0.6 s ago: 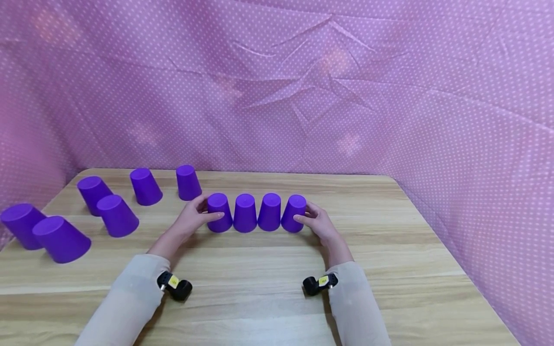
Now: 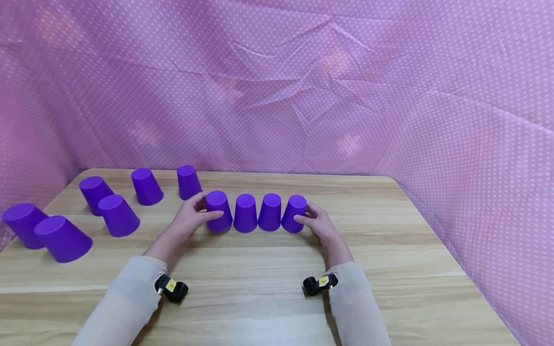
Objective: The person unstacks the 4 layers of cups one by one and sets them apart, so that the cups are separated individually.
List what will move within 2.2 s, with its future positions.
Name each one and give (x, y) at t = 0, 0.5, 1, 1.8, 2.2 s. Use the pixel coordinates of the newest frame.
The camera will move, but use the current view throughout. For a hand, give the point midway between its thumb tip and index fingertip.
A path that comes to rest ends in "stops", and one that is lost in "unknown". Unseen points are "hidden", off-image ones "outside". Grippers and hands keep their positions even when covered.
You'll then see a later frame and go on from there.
purple plastic cup: (218, 210) (212, 210) (192, 215) (139, 231) (113, 244)
left hand: (216, 203) (208, 202) (185, 205) (129, 222) (99, 236)

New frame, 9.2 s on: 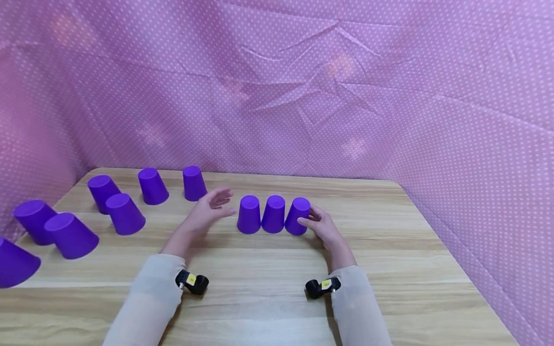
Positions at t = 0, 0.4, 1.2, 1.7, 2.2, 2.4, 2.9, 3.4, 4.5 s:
purple plastic cup: (248, 214) (248, 214) (248, 214) (247, 214) (238, 214) (233, 212) (211, 210) (175, 219) (97, 250)
left hand: (229, 199) (239, 203) (247, 206) (245, 205) (235, 204) (230, 203) (208, 201) (170, 208) (87, 236)

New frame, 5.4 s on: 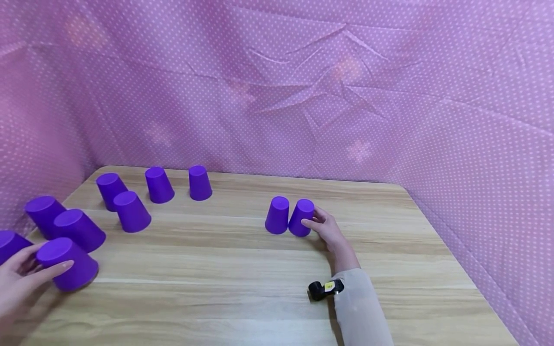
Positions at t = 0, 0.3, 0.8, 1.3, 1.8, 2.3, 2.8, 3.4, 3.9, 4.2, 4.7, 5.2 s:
left hand: (58, 253) (55, 256) (54, 258) (53, 257) (50, 250) (42, 235) (53, 218) (115, 207) (160, 204) (188, 203) (228, 204) (253, 208)

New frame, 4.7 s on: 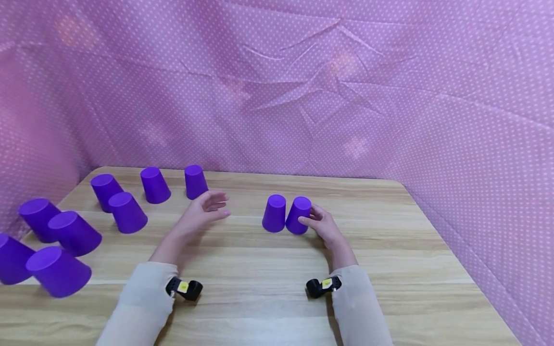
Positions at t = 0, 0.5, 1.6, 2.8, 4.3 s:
purple plastic cup: (274, 213) (274, 213) (275, 213) (259, 212) (180, 213)
left hand: (224, 203) (249, 206) (273, 204) (257, 203) (173, 205)

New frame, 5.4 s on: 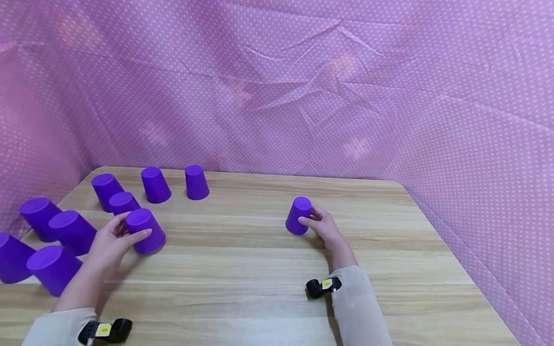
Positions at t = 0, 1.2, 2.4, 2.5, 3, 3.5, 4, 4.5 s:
purple plastic cup: (299, 215) (299, 216) (284, 207) (279, 204) (246, 200) (223, 196) (207, 199) (196, 203)
right hand: (297, 210) (298, 210) (281, 200) (276, 198) (243, 194) (220, 190) (202, 192) (190, 196)

